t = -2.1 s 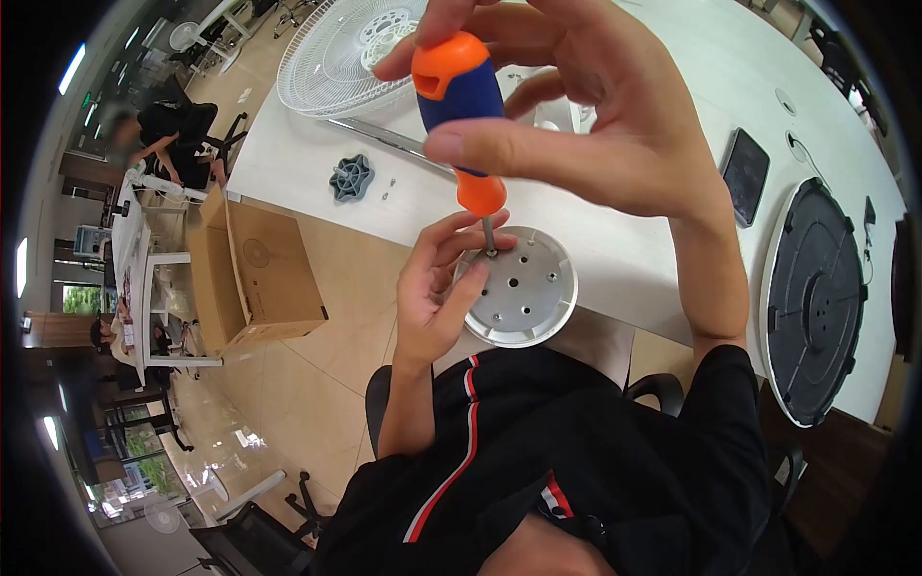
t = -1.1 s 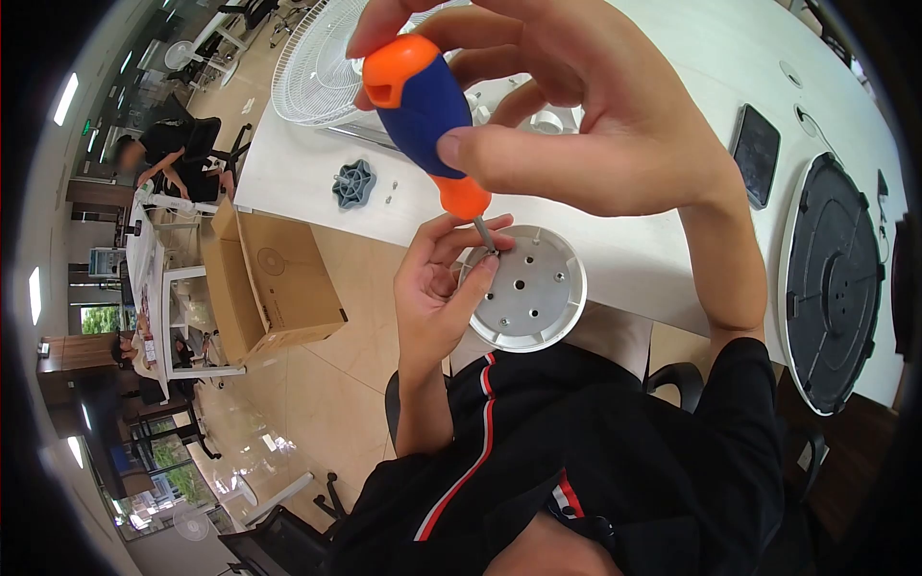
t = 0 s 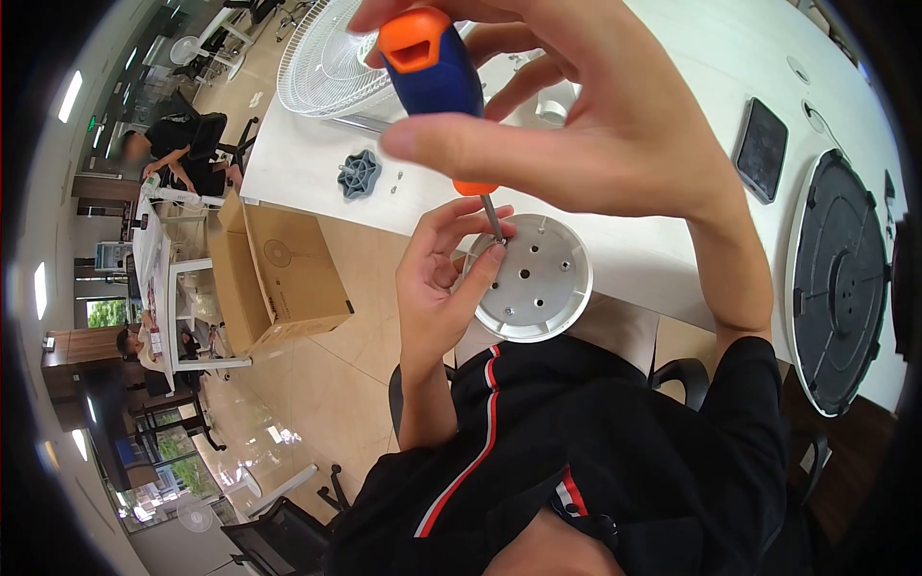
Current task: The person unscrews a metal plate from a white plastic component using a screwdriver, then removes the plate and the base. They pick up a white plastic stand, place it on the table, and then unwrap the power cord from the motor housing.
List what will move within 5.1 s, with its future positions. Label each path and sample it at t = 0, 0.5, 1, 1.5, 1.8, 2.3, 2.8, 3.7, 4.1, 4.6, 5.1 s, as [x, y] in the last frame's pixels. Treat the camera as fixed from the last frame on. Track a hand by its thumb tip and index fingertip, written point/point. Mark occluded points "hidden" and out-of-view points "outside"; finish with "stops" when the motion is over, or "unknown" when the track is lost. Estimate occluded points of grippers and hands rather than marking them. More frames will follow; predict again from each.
orange and blue screwdriver: [444, 104] [438, 107] [455, 108] [447, 106] [463, 104] [455, 104] [445, 112] [459, 107] [458, 110] [433, 123] [444, 113]
right hand: [432, 139]/[381, 3] [443, 94]/outside [446, 115]/[395, 3] [429, 184]/[365, 16] [433, 105]/[395, 5] [425, 127]/outside [435, 106]/outside [458, 130]/[395, 6] [424, 143]/outside [432, 173]/[393, 10] [430, 150]/[406, 20]

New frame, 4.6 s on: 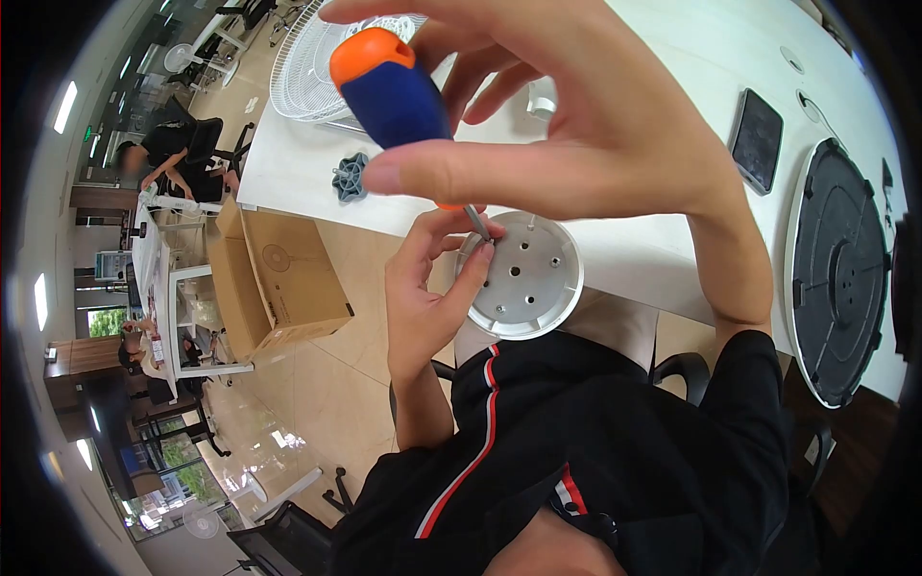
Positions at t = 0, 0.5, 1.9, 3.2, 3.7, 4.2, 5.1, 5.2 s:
orange and blue screwdriver: [411, 125] [421, 115] [521, 112] [524, 131] [513, 125] [508, 120] [487, 111] [483, 115]
round white plastic component with metal plate: [519, 275] [520, 276] [512, 272] [514, 270] [506, 267] [505, 265] [478, 266] [469, 268]
left hand: [485, 251]/[477, 206] [483, 252]/[475, 205] [483, 246]/[464, 201] [477, 242]/[484, 220] [483, 242]/[485, 212] [478, 239]/[471, 225] [434, 208]/[440, 203] [417, 198]/[427, 196]
right hand: [410, 175]/[369, 15] [407, 153]/[382, 24] [458, 95]/[470, 12] [516, 188]/[440, 53] [480, 149]/[458, 71] [448, 133]/[463, 73] [406, 106]/[458, 68] [408, 108]/[458, 74]

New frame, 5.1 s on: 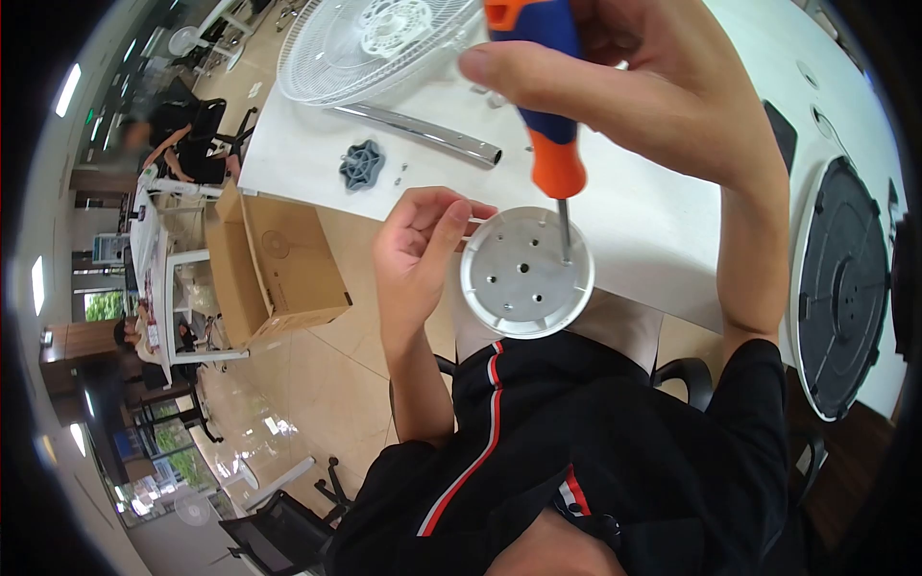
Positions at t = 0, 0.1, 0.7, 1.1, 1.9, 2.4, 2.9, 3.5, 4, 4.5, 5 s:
orange and blue screwdriver: [547, 104] [542, 108] [536, 106] [541, 103] [547, 132] [552, 153] [549, 142] [532, 129] [557, 124] [561, 132] [562, 118]
round white plastic component with metal plate: [526, 272] [516, 274] [516, 274] [516, 274] [528, 253] [529, 257] [540, 257] [558, 264] [567, 264] [585, 267] [578, 265]
left hand: [455, 201]/[460, 196] [437, 189]/[445, 188] [421, 175]/[416, 168] [422, 184]/[410, 171] [540, 320]/[519, 213] [543, 321]/[526, 217] [546, 318]/[524, 217] [552, 294]/[550, 242] [550, 282]/[554, 247] [560, 279]/[564, 245] [556, 277]/[564, 246]
right hand: [462, 88]/[512, 54] [463, 90]/[511, 60] [465, 95]/[509, 66] [469, 86]/[512, 62] [469, 102]/[496, 71] [473, 122]/[493, 84] [490, 103]/[508, 65] [519, 102]/[526, 59] [534, 77]/[536, 35] [557, 70]/[556, 30] [547, 64]/[540, 21]

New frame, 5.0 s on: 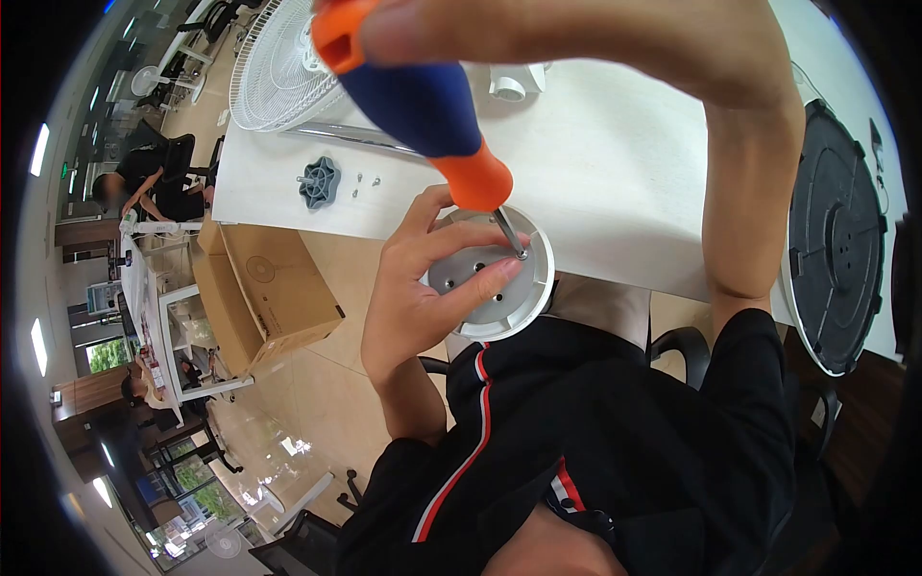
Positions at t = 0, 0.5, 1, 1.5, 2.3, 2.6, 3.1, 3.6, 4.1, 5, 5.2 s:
orange and blue screwdriver: [425, 115] [441, 111] [454, 101] [424, 98] [400, 101] [414, 94] [405, 86] [391, 137] [372, 151] [429, 114] [388, 153]
round white plastic component with metal plate: [486, 272] [487, 271] [486, 273] [475, 275] [470, 282] [468, 282] [468, 283] [463, 302] [449, 324] [474, 322] [462, 330]
small silver screw: [521, 256] [522, 256] [520, 256] [518, 256] [515, 259] [514, 258] [515, 256] [516, 263] [513, 271] [525, 275] [521, 276]
right hand: [378, 65]/[387, 15] [384, 55]/[389, 4] [390, 52]/[383, 1] [359, 84]/[345, 11] [338, 100]/outside [296, 51]/outside [411, 89]/outside [427, 146]/[353, 50] [395, 168]/outside [432, 64]/outside [448, 204]/[351, 46]

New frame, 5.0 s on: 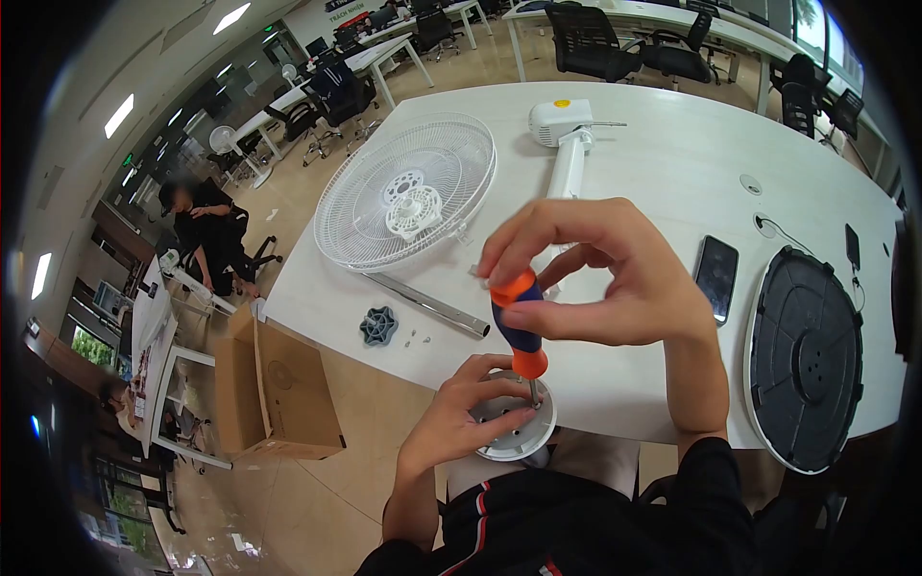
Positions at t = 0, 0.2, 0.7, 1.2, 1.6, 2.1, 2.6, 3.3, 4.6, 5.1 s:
right hand: [525, 317]/[502, 278] [527, 357]/[513, 314] [499, 312]/[487, 268] [522, 349]/[509, 300] [512, 324]/[515, 279] [498, 315]/[498, 264] [511, 334]/[505, 296] unknown

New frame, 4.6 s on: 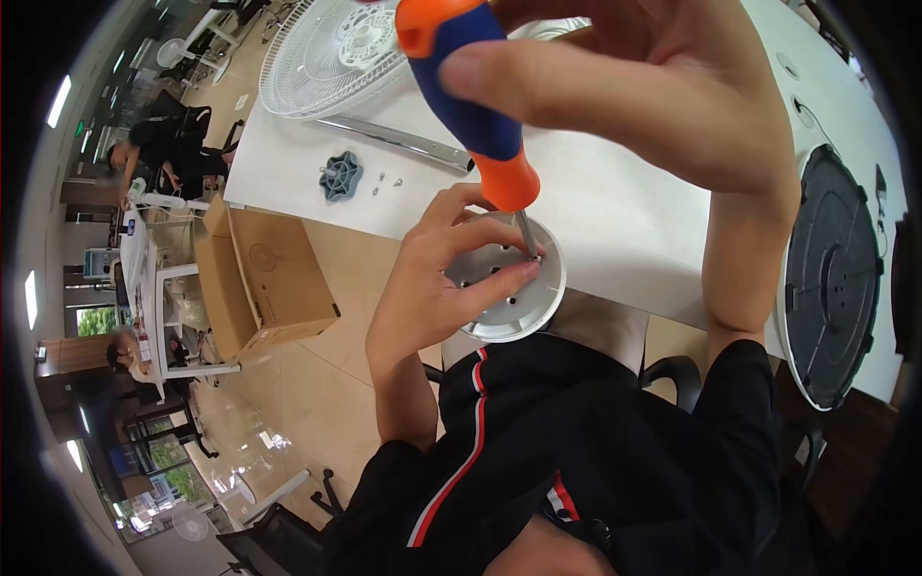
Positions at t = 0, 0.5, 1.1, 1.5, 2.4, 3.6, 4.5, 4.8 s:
round white plastic component with metal plate: [501, 275] [504, 274] [489, 270] [489, 271] [514, 279] [514, 279] [503, 296] [505, 292]
small silver screw: [537, 259] [535, 257] hidden hidden [402, 194] [402, 196] hidden hidden
left hand: [527, 277]/[528, 247] [528, 272]/[528, 245] [456, 202]/[461, 183] [453, 201]/[460, 184] [405, 199]/[401, 188] [415, 243]/[395, 207] [522, 346]/[484, 251] [521, 347]/[484, 261]

